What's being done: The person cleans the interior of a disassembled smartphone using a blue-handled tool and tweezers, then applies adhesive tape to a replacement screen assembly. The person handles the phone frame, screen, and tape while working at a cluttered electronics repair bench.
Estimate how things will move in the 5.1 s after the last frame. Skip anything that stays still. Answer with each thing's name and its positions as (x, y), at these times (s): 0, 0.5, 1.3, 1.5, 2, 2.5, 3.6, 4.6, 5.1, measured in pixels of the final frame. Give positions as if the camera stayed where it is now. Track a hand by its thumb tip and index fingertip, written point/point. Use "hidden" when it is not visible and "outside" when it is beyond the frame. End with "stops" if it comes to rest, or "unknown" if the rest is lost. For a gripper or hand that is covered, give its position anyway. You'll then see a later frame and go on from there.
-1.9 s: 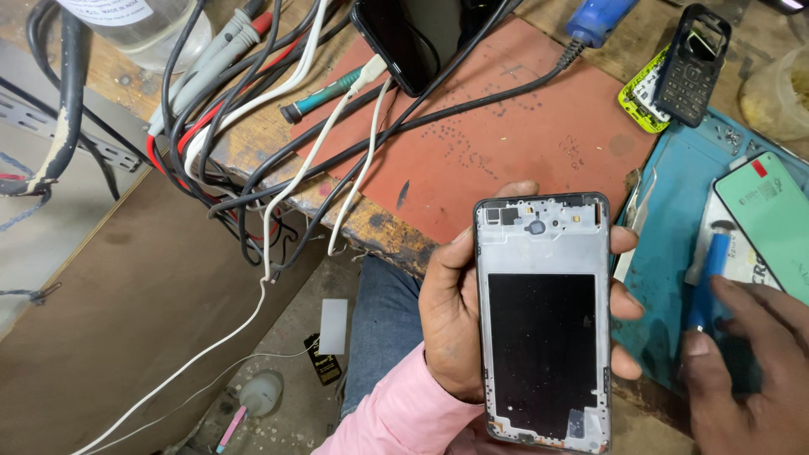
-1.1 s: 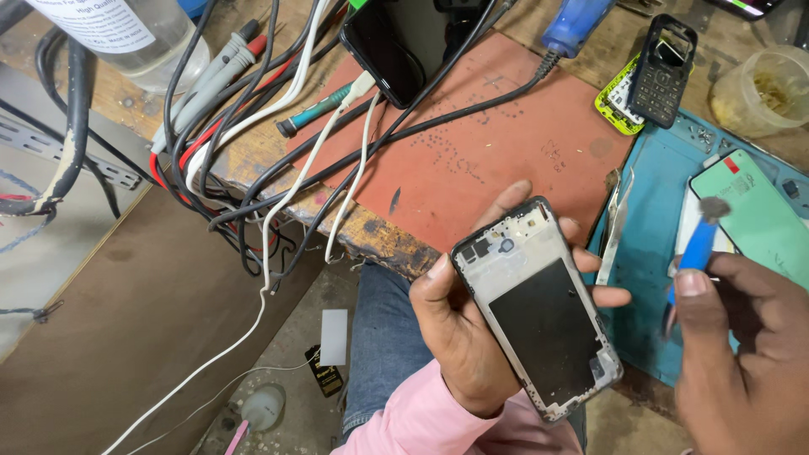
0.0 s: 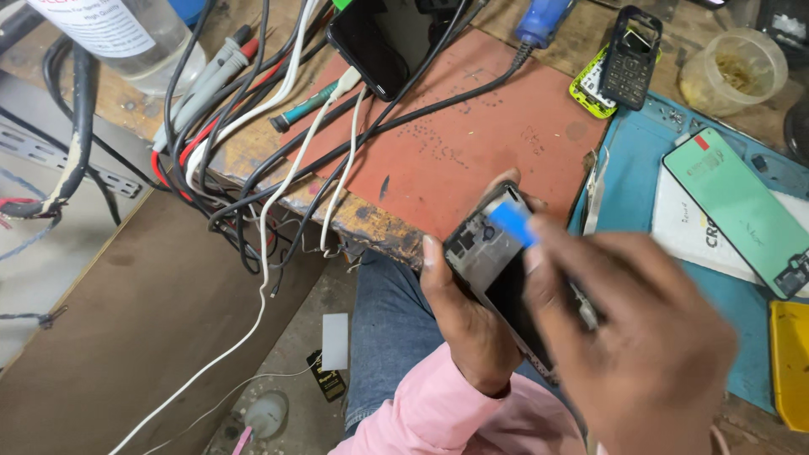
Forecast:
disassembled smartphone frame: (513, 283) (523, 282) (515, 266) (499, 276) (515, 307) (512, 317) (517, 306) (516, 316) (518, 316)
blue-handled scraper tool: (544, 253) (562, 232) (510, 301) (570, 290) (719, 252) (690, 251) (668, 240) stops
curved metal tweezers: (594, 205) (594, 205) (594, 205) (594, 205) (594, 205) (594, 205) (603, 209) (588, 296) (564, 258)
left hand: (419, 237)/(509, 186) (417, 240)/(502, 188) (411, 247)/(513, 206) (413, 251)/(505, 206) (415, 220)/(519, 202) (422, 226)/(529, 217) (421, 222)/(516, 192) (438, 221)/(532, 189) (449, 220)/(520, 196)
right hand: (514, 277)/(525, 235) (525, 259)/(537, 216) (506, 289)/(511, 241) (506, 261)/(516, 218) (702, 257)/(721, 240) (688, 265)/(712, 253) (608, 233)/(622, 233) (505, 276)/(518, 238) (488, 255)/(497, 222)

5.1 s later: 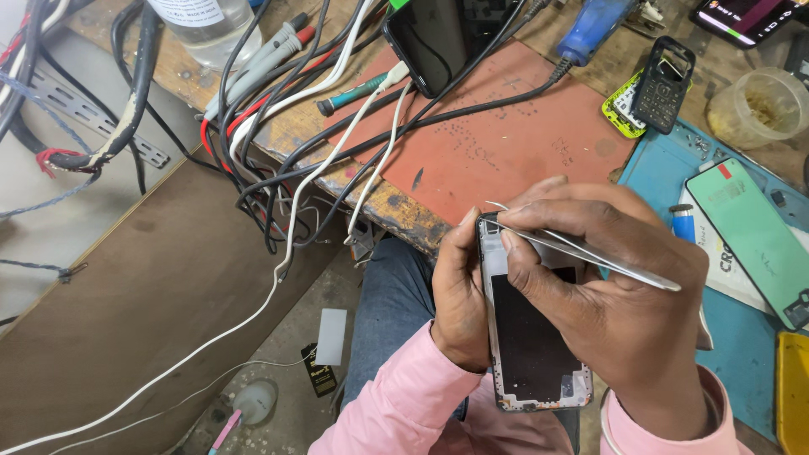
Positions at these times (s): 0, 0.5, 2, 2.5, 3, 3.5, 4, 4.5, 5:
disassembled smartphone frame: (528, 313) (527, 317) (526, 315) (525, 316) (537, 305) (554, 284) (552, 262) (549, 280) (552, 283)
curved metal tweezers: (587, 254) (573, 260) (564, 262) (568, 272) (655, 261) (584, 286) (531, 317) (559, 289) (572, 268)
left hand: (469, 214)/(543, 198) (471, 213)/(549, 189) (467, 210)/(542, 184) (463, 216)/(535, 186) (454, 223)/(541, 181) (434, 254)/(511, 200) (437, 251)/(503, 207) (439, 257)/(506, 202) (444, 259)/(507, 201)
right hand: (513, 244)/(527, 211) (499, 253)/(512, 222) (504, 251)/(518, 222) (502, 251)/(524, 229) (563, 241)/(608, 211) (503, 276)/(544, 250) (468, 293)/(494, 272) (493, 264)/(529, 244) (505, 234)/(545, 231)

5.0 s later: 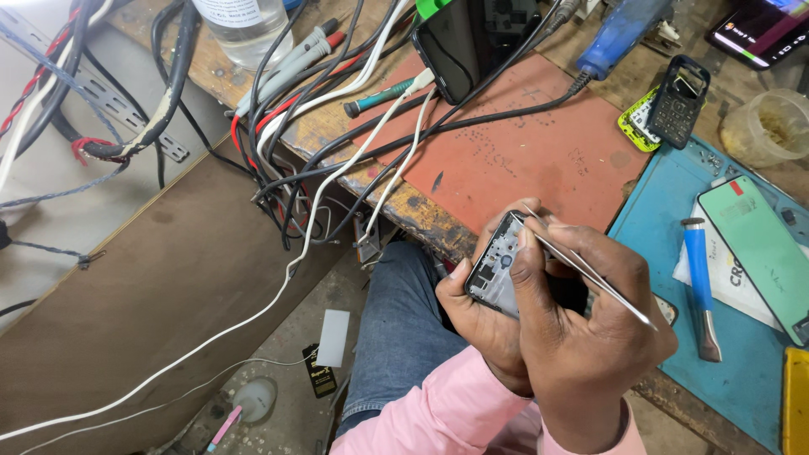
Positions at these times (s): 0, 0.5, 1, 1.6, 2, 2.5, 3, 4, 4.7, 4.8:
disassembled smartphone frame: (562, 288) (562, 277) (649, 315) (620, 252) (616, 256) (611, 255) (601, 247) (608, 263) (605, 258) (604, 257)
curved metal tweezers: (588, 272) (744, 292) outside (656, 343) (627, 345) (609, 350) (590, 353) (629, 377) (584, 381) (581, 381)
left hand: (456, 261)/(521, 207) (449, 254)/(509, 197) (491, 206)/(620, 226) (556, 228)/(602, 252) (551, 236)/(589, 259) (546, 237)/(582, 255) (560, 327)/(544, 242) (548, 238)/(584, 258) stops
right hand: (521, 238)/(561, 235) (688, 287)/(722, 279) (795, 278)/outside (564, 332)/(611, 303) (542, 336)/(576, 308) (527, 336)/(560, 304) (512, 327)/(549, 304) (546, 370)/(552, 340) (541, 371)/(547, 335) (541, 365)/(551, 334)

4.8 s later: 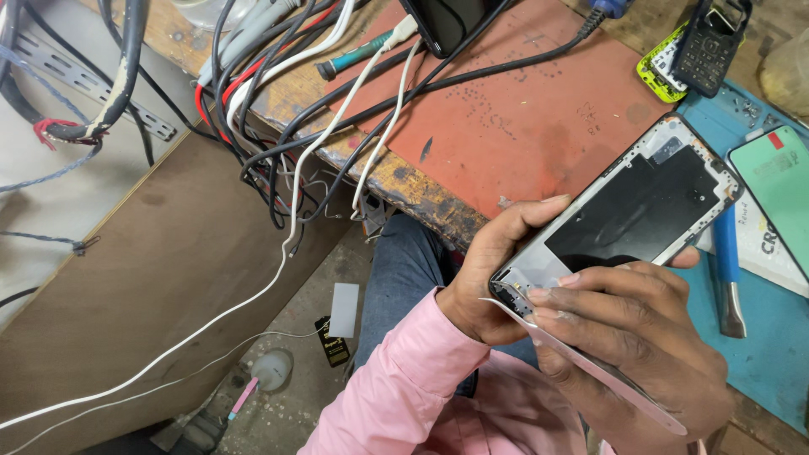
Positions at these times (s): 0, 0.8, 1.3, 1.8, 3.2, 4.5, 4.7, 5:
disassembled smartphone frame: (616, 225) (621, 245) (613, 228) (608, 227) (601, 224) (577, 197) (565, 189) (542, 186)
curved metal tweezers: (584, 363) (613, 404) (571, 379) (571, 377) (570, 383) (604, 387) (561, 388) (529, 386)
left hand: (552, 204)/(596, 223) (560, 215)/(604, 237) (541, 206)/(586, 222) (550, 207)/(634, 219) (532, 195)/(634, 203) (511, 186)/(599, 156) (499, 165)/(595, 155) (483, 169)/(569, 149)
right hand: (542, 344)/(551, 313) (568, 397)/(573, 359) (527, 354)/(540, 323) (519, 348)/(542, 319) (516, 351)/(537, 322) (547, 348)/(563, 323) (522, 360)/(533, 327) (531, 402)/(524, 348)

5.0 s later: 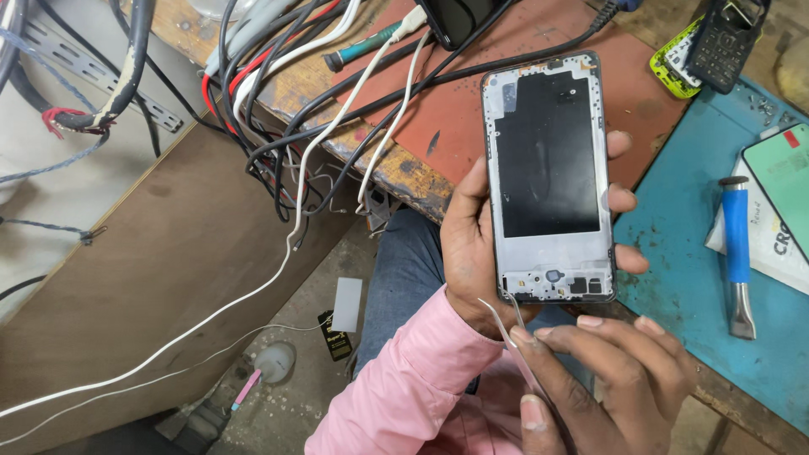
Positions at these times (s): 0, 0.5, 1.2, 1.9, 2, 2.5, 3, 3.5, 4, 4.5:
disassembled smartphone frame: (549, 179) (552, 185) (554, 190) (556, 195) (560, 197) (551, 201) (544, 194) (541, 195) (549, 202) (552, 200)
curved metal tweezers: (531, 379) (528, 313) (512, 257) (626, 372) (624, 379) (566, 372) (574, 347) (583, 363) (523, 290) (556, 317)
left hand: (488, 162)/(577, 141) (494, 162)/(584, 155) (496, 174)/(584, 172) (493, 181)/(593, 161) (493, 185)/(597, 165) (453, 154)/(599, 144) (453, 158)/(577, 142) (456, 155)/(571, 140) (463, 154)/(580, 148) (465, 150)/(577, 145)
right hand: (533, 395)/(526, 342) (536, 327)/(527, 269) (521, 286)/(519, 227) (623, 392)/(627, 336) (616, 393)/(619, 342) (570, 385)/(568, 357) (578, 379)/(593, 347) (583, 386)/(586, 335) (548, 335)/(546, 307) (560, 345)/(569, 311)

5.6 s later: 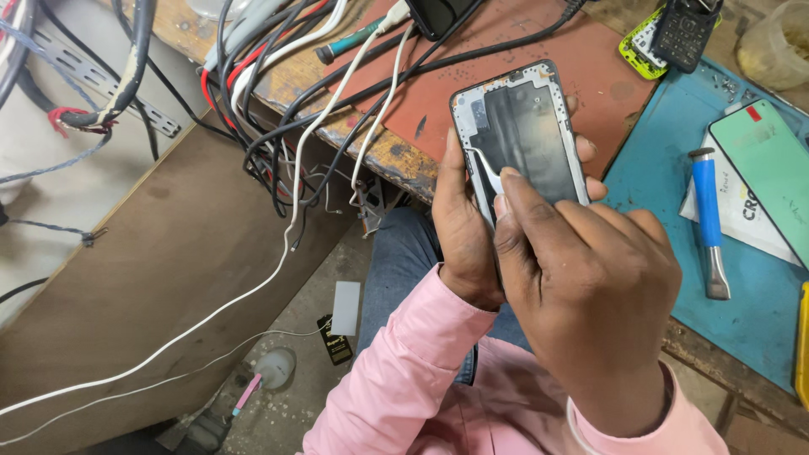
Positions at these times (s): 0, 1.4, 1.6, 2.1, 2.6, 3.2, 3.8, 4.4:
disassembled smartphone frame: (526, 179) (530, 186) (528, 186) (532, 188) (534, 180) (536, 181) (556, 223) (569, 262)
curved metal tweezers: (498, 187) (503, 168) (490, 137) (500, 165) (493, 136) (702, 183) (758, 269) (691, 250)
left hand: (447, 133)/(552, 127) (462, 144)/(536, 130) (462, 147)/(512, 134) (462, 144)/(532, 133) (463, 145)/(547, 140) (450, 143)/(556, 133) (484, 166)/(548, 107) (506, 161)/(588, 154)
right hand: (509, 223)/(513, 188) (508, 197)/(507, 154) (499, 171)/(503, 131) (502, 190)/(503, 147) (494, 162)/(504, 127) (706, 198)/(719, 192) (711, 256)/(741, 256) (633, 213)/(691, 191)

